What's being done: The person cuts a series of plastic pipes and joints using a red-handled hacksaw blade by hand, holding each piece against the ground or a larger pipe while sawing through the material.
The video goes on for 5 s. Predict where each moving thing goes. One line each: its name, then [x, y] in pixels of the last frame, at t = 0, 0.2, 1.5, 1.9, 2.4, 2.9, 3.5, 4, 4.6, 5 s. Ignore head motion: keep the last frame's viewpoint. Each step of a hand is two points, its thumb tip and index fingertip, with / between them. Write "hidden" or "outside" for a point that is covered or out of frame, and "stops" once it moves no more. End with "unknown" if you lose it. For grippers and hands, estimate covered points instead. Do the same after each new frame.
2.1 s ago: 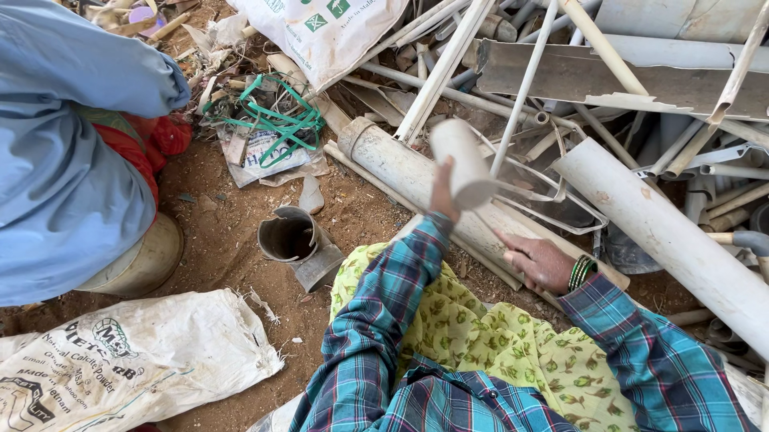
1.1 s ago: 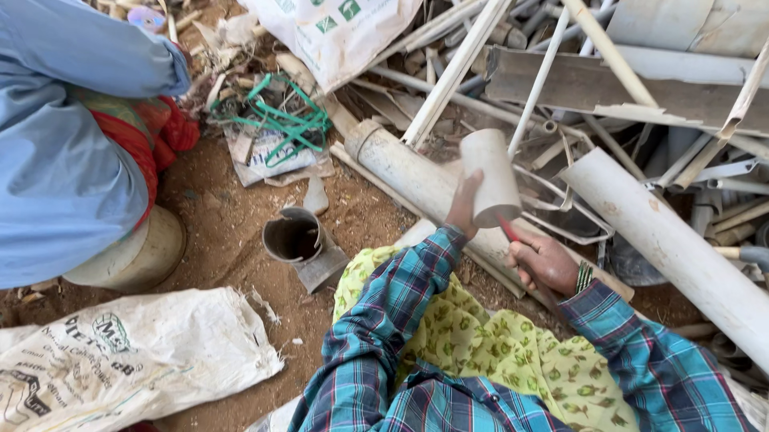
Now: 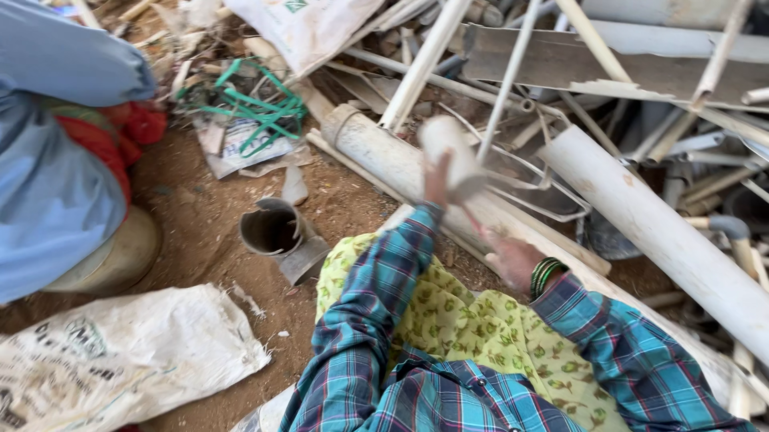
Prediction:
short off-white plastic pipe piece: [453, 160] [441, 159] [443, 155] [442, 157] [452, 159] [471, 173] [449, 163] [467, 154] [442, 157] [455, 161]
left hand: [448, 150]/[438, 148] [439, 155]/[416, 149] [447, 160]/[414, 145] [432, 158]/[420, 151] [436, 156]/[447, 152] [470, 165]/[450, 148] [452, 159]/[423, 149] [456, 154]/[429, 145] [442, 154]/[417, 149] [454, 162]/[426, 149]
right hand: [482, 242]/[479, 215] [483, 232]/[491, 238] [485, 249]/[490, 253] [475, 249]/[473, 224] [476, 246]/[473, 224] [488, 244]/[489, 228] [479, 247]/[475, 220] [494, 234]/[484, 217] [485, 252]/[485, 222] [488, 254]/[488, 240]

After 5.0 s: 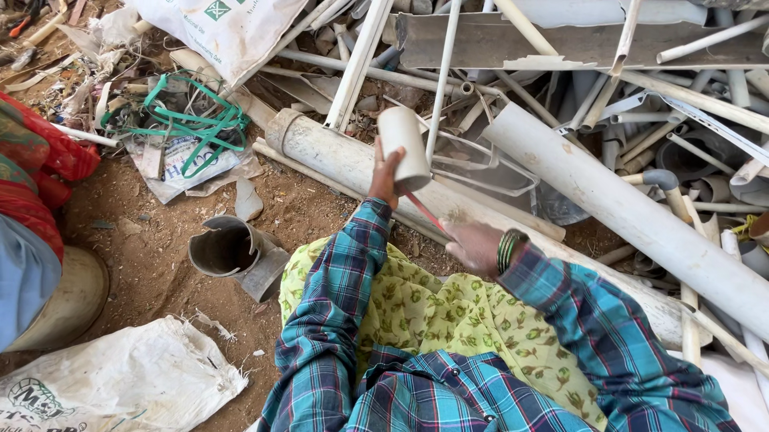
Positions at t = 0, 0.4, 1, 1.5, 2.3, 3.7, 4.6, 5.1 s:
short off-white plastic pipe piece: [404, 150] [394, 157] [388, 140] [394, 143] [392, 135] [422, 158] [424, 151] [431, 158]
red blade with wooden handle: [449, 236] [439, 231] [457, 230] [413, 224] [447, 195] [447, 200] [457, 201] [445, 197]
left hand: [402, 151]/[374, 141] [394, 153]/[373, 156] [382, 140]/[362, 137] [382, 139]/[373, 134] [382, 140]/[360, 137] [412, 159]/[392, 151] [421, 156]/[407, 141] [427, 156]/[417, 141]
right hand: [447, 238]/[446, 224] [443, 239]/[439, 222] [441, 235]/[427, 207] [430, 249]/[412, 220] [441, 205]/[449, 200] [432, 226]/[446, 222] [440, 227]/[447, 220] [428, 226]/[445, 218]

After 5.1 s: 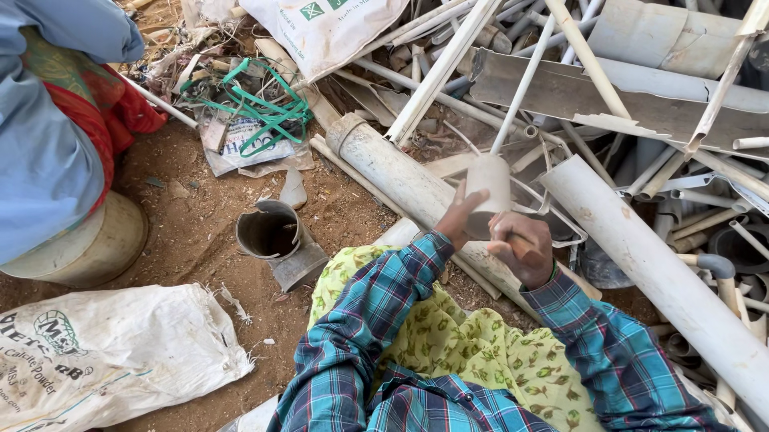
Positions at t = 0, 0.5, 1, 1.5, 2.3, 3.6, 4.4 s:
short off-white plastic pipe piece: [488, 194] [486, 197] [477, 190] [469, 181] [474, 181] [475, 187] [484, 193]
red blade with wooden handle: [507, 235] [517, 236] [513, 246] [509, 256] [537, 245] [512, 242] [523, 229]
left hand: [487, 191]/[476, 175] [486, 191]/[473, 178] [476, 186]/[452, 174] [468, 177]/[447, 167] [467, 177]/[459, 165] [473, 183]/[459, 175] [473, 185]/[470, 178]
right hand: [485, 259]/[500, 256] [502, 249]/[507, 257] [517, 260]/[515, 258] [515, 276]/[511, 256] [514, 261]/[525, 244] [501, 241]/[502, 242] [517, 232]/[512, 232]

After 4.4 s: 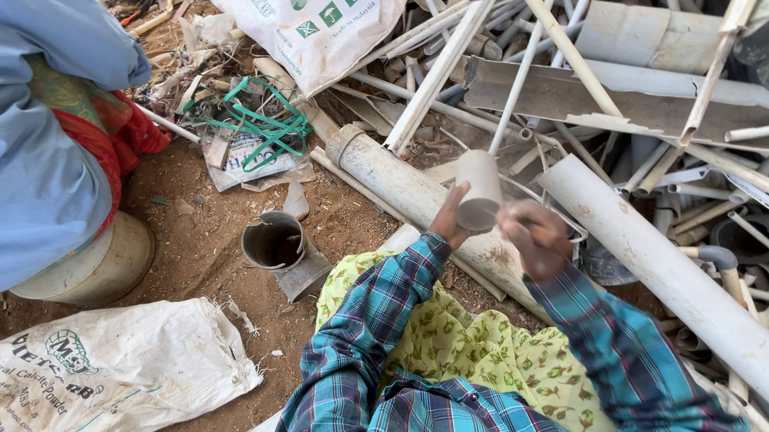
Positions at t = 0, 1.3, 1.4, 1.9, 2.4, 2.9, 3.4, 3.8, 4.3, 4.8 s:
short off-white plastic pipe piece: [478, 191] [459, 178] [460, 172] [467, 179] [476, 183] [480, 186] [469, 185] [483, 184] [473, 177] [471, 167]
red blade with wooden handle: [514, 223] [522, 238] [515, 230] [511, 215] [510, 216] [491, 242] [497, 252] [512, 218] [522, 227] [528, 230]
left hand: [466, 183]/[464, 177] [428, 178]/[459, 177] [429, 178]/[462, 176] [434, 179]/[472, 180] [453, 183]/[483, 187] [465, 188]/[466, 173] [459, 186]/[455, 174] [471, 182]/[477, 179] [464, 178]/[456, 169] [447, 175]/[444, 161]
right hand: [508, 226]/[504, 227] [520, 234]/[514, 244] [513, 239]/[507, 244] [498, 230]/[497, 232] [492, 230]/[495, 230] [464, 261]/[473, 253] [483, 267]/[488, 256] [491, 231]/[496, 229] [531, 223]/[521, 220] [540, 233]/[524, 226]

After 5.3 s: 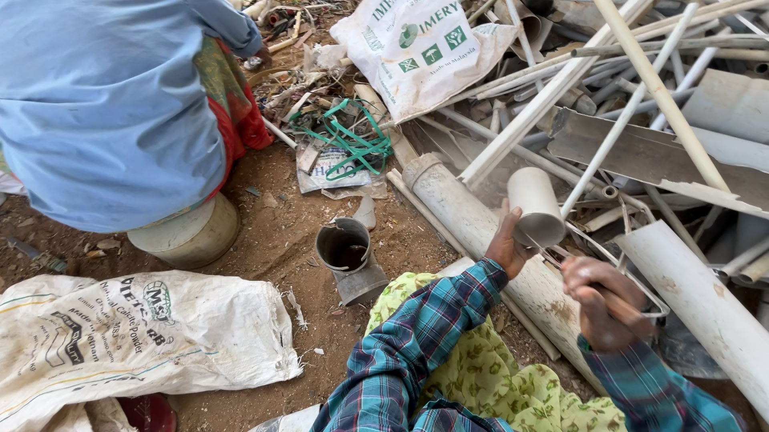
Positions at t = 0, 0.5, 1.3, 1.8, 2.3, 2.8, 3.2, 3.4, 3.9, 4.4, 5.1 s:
short off-white plastic pipe piece: [536, 208] [552, 236] [548, 234] [551, 249] [547, 252] [537, 243] [529, 238] [529, 230] [533, 238] [529, 234] [517, 232]
red blade with wooden handle: [579, 277] [570, 268] [578, 270] [567, 271] [575, 267] [583, 274] [583, 274] [598, 291] [567, 271] [562, 285] [571, 297]
left hand: [516, 213]/[504, 207] [539, 233]/[531, 218] [543, 236]/[520, 216] [544, 243]/[529, 229] [543, 244]/[528, 226] [530, 234]/[505, 229] [515, 220]/[523, 219] [514, 227]/[503, 214] [526, 233]/[503, 220] [519, 233]/[490, 221] [492, 219]/[482, 222]
right hand: [591, 299]/[579, 290] [548, 279]/[551, 278] [567, 288]/[565, 285] [546, 280]/[550, 283] [554, 274]/[559, 279] [582, 275]/[572, 272] [585, 289]/[572, 286] [599, 303]/[581, 289] [549, 286]/[553, 285] [560, 297]/[554, 295] [574, 327]/[562, 313]

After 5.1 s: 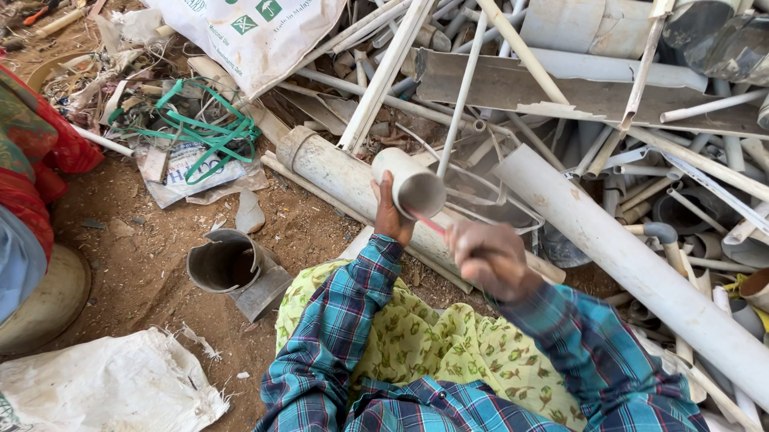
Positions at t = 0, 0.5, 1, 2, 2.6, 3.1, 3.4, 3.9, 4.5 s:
short off-white plastic pipe piece: [408, 184] [417, 185] [414, 187] [419, 184] [426, 184] [428, 184] [418, 176] [424, 180] [433, 189]
red blade with wooden handle: [461, 244] [492, 238] [462, 246] [451, 236] [457, 219] [456, 225] [469, 229] [465, 223] [462, 222]
left hand: [381, 178]/[375, 181] [410, 180]/[383, 171] [412, 184]/[379, 175] [416, 176]/[387, 168] [418, 174]/[406, 165] [420, 174]/[409, 165] [413, 173]/[385, 161] [414, 173]/[405, 160] [420, 177]/[418, 166]
right hand: [468, 274]/[457, 261] [500, 246]/[483, 238] [463, 279]/[464, 262] [451, 280]/[445, 252] [460, 253]/[454, 231] [456, 256]/[452, 233] [487, 257]/[470, 230] [474, 255]/[464, 232] [460, 253]/[456, 237]

